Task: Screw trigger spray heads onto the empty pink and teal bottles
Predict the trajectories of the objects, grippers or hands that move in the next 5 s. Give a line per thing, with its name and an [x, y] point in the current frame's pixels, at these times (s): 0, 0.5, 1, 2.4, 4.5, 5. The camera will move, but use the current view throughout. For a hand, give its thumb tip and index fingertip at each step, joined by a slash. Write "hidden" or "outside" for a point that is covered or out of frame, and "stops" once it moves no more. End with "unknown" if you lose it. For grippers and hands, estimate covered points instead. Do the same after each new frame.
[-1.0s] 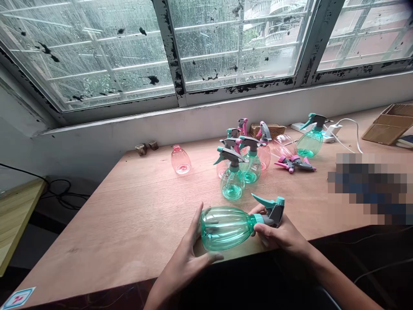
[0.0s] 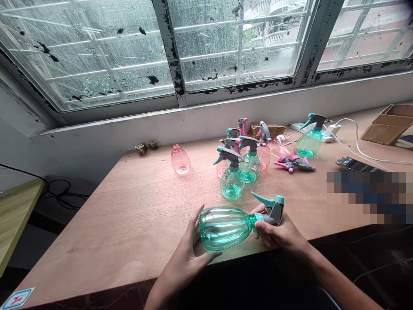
teal spray bottle with trigger head: [230, 227] [232, 228] [232, 228] [231, 227] [224, 243] [197, 188]
left hand: [220, 250]/[203, 205] [219, 252]/[204, 206] [221, 255]/[205, 207] [218, 249]/[204, 206] [221, 263]/[212, 223] [205, 200]/[194, 180]
right hand: [254, 222]/[254, 219] [254, 223]/[255, 221] [253, 223]/[254, 219] [253, 226]/[252, 221] [243, 250]/[240, 224] [269, 191]/[270, 181]

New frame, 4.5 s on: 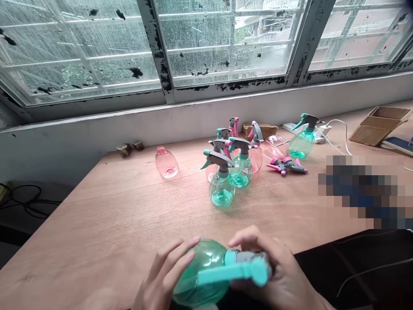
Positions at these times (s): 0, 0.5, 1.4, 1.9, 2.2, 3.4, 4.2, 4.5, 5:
teal spray bottle with trigger head: [208, 272] [181, 198] [200, 177] stops
clear pink bottle: [166, 163] [166, 163] [166, 163] [167, 166] [152, 220] [198, 259] [203, 241] [211, 244] [208, 246]
pink and grey trigger spray head: [279, 166] [279, 166] [276, 167] [285, 195] [305, 228] [305, 217] [257, 226] [263, 227] [264, 234]
left hand: [205, 293]/[194, 246] [190, 211]/[178, 188] [174, 167]/[154, 148] [179, 176]/[166, 161] [166, 235]/[152, 208] [198, 286]/[185, 234] [199, 256]/[188, 215] [210, 267]/[191, 217] [213, 282]/[188, 214]
right hand: [230, 285]/[228, 246] [261, 199]/[262, 188] [263, 169]/[270, 163] [274, 205]/[274, 192] [300, 257]/[293, 227] [305, 217]/[286, 205] [241, 242]/[241, 227] [244, 234]/[247, 227] [243, 246]/[243, 234]

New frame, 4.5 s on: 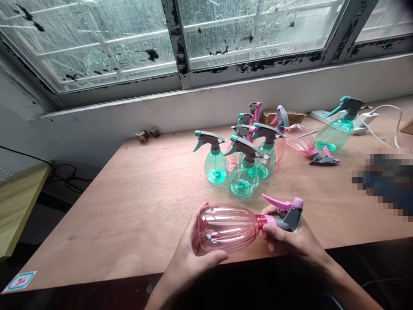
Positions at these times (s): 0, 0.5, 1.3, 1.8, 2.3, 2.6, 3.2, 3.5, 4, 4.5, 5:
clear pink bottle: [228, 228] [226, 229] [230, 233] [229, 233] [228, 233] [228, 233] [232, 235] [232, 235] [236, 238] [241, 231] [240, 237]
pink and grey trigger spray head: [286, 217] [286, 224] [290, 228] [290, 227] [291, 226] [290, 229] [294, 227] [294, 227] [299, 225] [308, 225] [306, 227]
left hand: [227, 249]/[206, 201] [230, 262]/[203, 199] [229, 259]/[201, 197] [227, 260]/[203, 199] [229, 255]/[203, 197] [225, 248]/[206, 199] [229, 251]/[208, 199] [228, 256]/[210, 201] [229, 266]/[213, 204] [224, 253]/[213, 205] [209, 249]/[212, 206]
right hand: [261, 222]/[264, 216] [260, 234]/[260, 223] [260, 235]/[259, 222] [262, 235]/[260, 220] [262, 233]/[257, 214] [260, 236]/[256, 218] [264, 234]/[258, 217] [265, 235]/[258, 214] [267, 229]/[263, 219] [273, 229]/[268, 219] [270, 228]/[266, 218]

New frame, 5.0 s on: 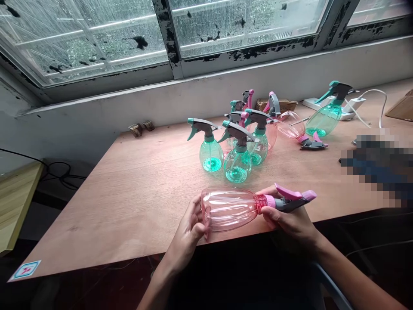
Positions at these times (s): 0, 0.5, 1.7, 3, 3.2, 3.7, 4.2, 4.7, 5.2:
pink and grey trigger spray head: [290, 201] [290, 197] [279, 206] [280, 204] [280, 209] [284, 205] stops
left hand: [202, 225]/[207, 191] [218, 242]/[203, 189] [218, 229]/[201, 186] [220, 234]/[200, 187] [218, 237]/[201, 188] [222, 237]/[198, 187] [222, 237]/[200, 188] [223, 235]/[200, 187] [220, 234]/[202, 189]
right hand: [260, 207]/[256, 199] [261, 203]/[257, 196] [252, 216]/[252, 205] [255, 217]/[252, 205] [253, 220]/[253, 210] [256, 216]/[257, 208] [257, 214]/[258, 208] stops

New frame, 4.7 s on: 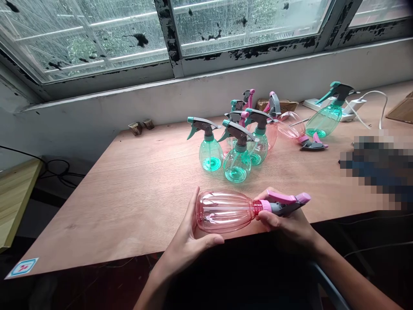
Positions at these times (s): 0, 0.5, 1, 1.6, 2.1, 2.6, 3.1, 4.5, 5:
left hand: [222, 235]/[200, 186] [219, 233]/[202, 189] [217, 230]/[200, 188] [219, 231]/[199, 186] [222, 235]/[197, 186] [222, 237]/[201, 188] [214, 225]/[206, 192] [220, 233]/[204, 189] [218, 235]/[202, 188]

